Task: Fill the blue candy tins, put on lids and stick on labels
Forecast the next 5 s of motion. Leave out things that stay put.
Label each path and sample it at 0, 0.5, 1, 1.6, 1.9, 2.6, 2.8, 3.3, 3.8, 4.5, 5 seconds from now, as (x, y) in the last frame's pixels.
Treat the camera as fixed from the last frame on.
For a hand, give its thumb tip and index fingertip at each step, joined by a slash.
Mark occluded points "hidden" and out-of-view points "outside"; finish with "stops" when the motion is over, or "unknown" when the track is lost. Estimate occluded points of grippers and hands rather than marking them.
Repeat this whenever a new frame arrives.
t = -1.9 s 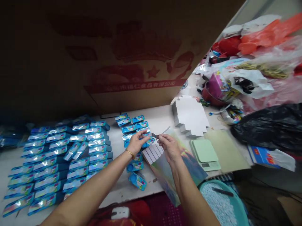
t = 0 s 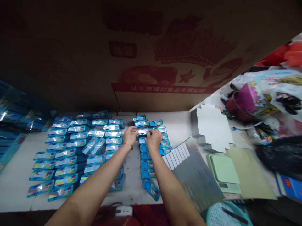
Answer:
holographic label sheet: (193, 175) (193, 175) (193, 175) (189, 181) (186, 182) (189, 190) (189, 190) (189, 190) (189, 190) (187, 190) (190, 191)
holographic label strip: hidden hidden hidden hidden hidden (193, 155) (175, 153) (146, 154) (145, 147) (149, 147) (149, 147)
left hand: (139, 132)/(137, 128) (138, 132)/(135, 128) (138, 137)/(139, 132) (186, 149)/(183, 144) (187, 144)/(185, 145) (181, 143)/(184, 141) (170, 154)/(168, 146) (140, 151)/(137, 145) (139, 148)/(138, 144) (187, 150)/(185, 148) (196, 155)/(194, 157)
right hand: (149, 131)/(148, 131) (149, 130)/(148, 131) (148, 135)/(145, 130) (195, 145)/(190, 139) (192, 148)/(188, 142) (207, 157)/(203, 159) (182, 155)/(180, 157) (151, 149)/(152, 152) (152, 149)/(151, 147) (203, 157)/(197, 151) (205, 159)/(201, 152)

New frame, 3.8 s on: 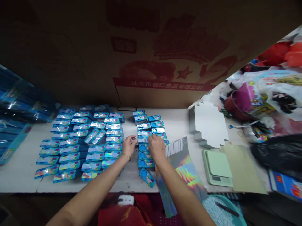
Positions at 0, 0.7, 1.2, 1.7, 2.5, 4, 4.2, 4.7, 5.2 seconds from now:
holographic label sheet: (181, 175) (180, 179) (182, 179) (185, 180) (183, 181) (191, 176) (194, 184) stops
holographic label strip: hidden hidden hidden hidden hidden (219, 166) (191, 161) (144, 154) (145, 148)
left hand: (137, 140)/(136, 136) (183, 144)/(180, 141) (190, 147)/(188, 149) (186, 146)/(185, 148) (186, 148)/(185, 150) (186, 141)/(183, 135) (181, 162)/(177, 148) (139, 152)/(135, 147) (139, 147)/(137, 143)
right hand: (149, 141)/(148, 139) (197, 149)/(192, 144) (199, 151)/(195, 144) (207, 161)/(202, 158) (198, 151)/(194, 145) (227, 165)/(220, 162) (199, 158)/(195, 156) (152, 153)/(150, 153) (152, 147)/(152, 146)

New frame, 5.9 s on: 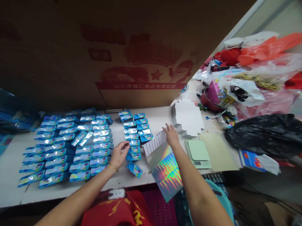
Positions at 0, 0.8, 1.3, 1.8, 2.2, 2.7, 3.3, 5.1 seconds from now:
holographic label sheet: (164, 164) (169, 211) outside (87, 206) (76, 171) (77, 148) (82, 148) hidden
holographic label strip: hidden hidden hidden hidden (77, 131) (121, 148) (128, 151) hidden
left hand: (129, 147)/(130, 143) (176, 150)/(176, 153) (128, 151)/(132, 154) (65, 156)/(80, 156) (36, 128)/(44, 133) (94, 141)/(97, 131) (122, 151)/(120, 148) unknown
right hand: (168, 134)/(163, 129) (197, 147)/(188, 139) (151, 141)/(144, 133) (103, 146)/(90, 140) (78, 137)/(73, 138) (120, 148)/(121, 150) (134, 151)/(134, 152) unknown

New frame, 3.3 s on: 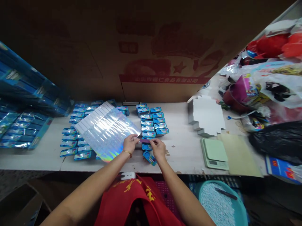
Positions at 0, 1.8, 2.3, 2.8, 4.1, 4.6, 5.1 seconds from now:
holographic label sheet: (108, 132) hidden (80, 133) (77, 154) (108, 138) (55, 178) (89, 152)
holographic label strip: (144, 141) hidden hidden hidden hidden (140, 144) hidden

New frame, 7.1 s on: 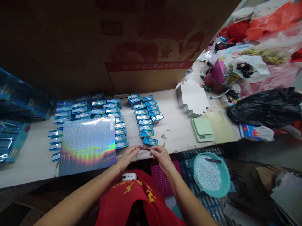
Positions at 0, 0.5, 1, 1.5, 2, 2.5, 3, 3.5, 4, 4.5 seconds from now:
holographic label sheet: (88, 146) (88, 146) (88, 146) (88, 146) (92, 147) (94, 148) (89, 147) (86, 144) stops
blue candy tin: (150, 142) (150, 142) (149, 141) (150, 142) (139, 144) (140, 142) stops
holographic label strip: (145, 149) (146, 142) (148, 141) (150, 141) hidden hidden hidden hidden hidden hidden
holographic label strip: hidden hidden hidden hidden hidden hidden (117, 131) (141, 137) (145, 133) (146, 132)
left hand: (140, 150)/(142, 147) (143, 141)/(143, 139) (143, 138)/(141, 137) (138, 140)/(138, 138) (99, 126)/(97, 118) (104, 124)/(103, 119) (106, 123)/(108, 119) (136, 136)/(136, 132) (139, 133)/(138, 129) (147, 136)/(144, 125)
right hand: (151, 150)/(150, 149) (153, 143)/(153, 142) (153, 142)/(153, 139) (156, 146)/(156, 137) (135, 140)/(132, 133) (108, 124)/(105, 121) (123, 129)/(124, 131) (146, 135)/(146, 136) (151, 131)/(151, 133) (156, 132)/(154, 127)

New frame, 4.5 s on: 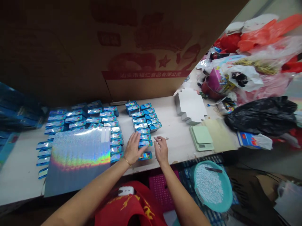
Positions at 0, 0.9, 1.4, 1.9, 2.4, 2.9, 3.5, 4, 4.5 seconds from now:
holographic label sheet: (79, 160) (79, 160) (79, 160) (79, 160) (83, 162) (93, 161) (96, 156) (95, 153) (97, 151)
blue candy tin: (145, 143) (130, 145) stops
blue candy tin: (145, 137) (129, 137) (129, 137) (129, 137) (129, 137) hidden hidden hidden hidden
blue candy tin: (141, 126) (141, 127) (133, 127) (126, 127) (126, 127) hidden hidden hidden hidden
blue candy tin: (139, 121) (140, 120) (140, 119) (132, 118) (123, 118) hidden hidden hidden hidden
holographic label strip: hidden hidden hidden hidden hidden hidden (111, 124) (113, 124) (124, 130)
left hand: (145, 147)/(142, 135) (141, 131)/(141, 115) (138, 123)/(142, 111) (134, 117)/(137, 104) (103, 132)/(103, 121) (100, 129)/(102, 130) (109, 126)/(110, 125) (110, 124)/(111, 123) (113, 122)/(116, 122)
right hand: (155, 142)/(152, 137) (145, 126)/(147, 123) (141, 122)/(144, 119) (136, 112)/(139, 109) (139, 127)/(139, 122) (105, 132)/(101, 126) (112, 132)/(110, 126) (114, 131)/(113, 124) (129, 131)/(127, 132)

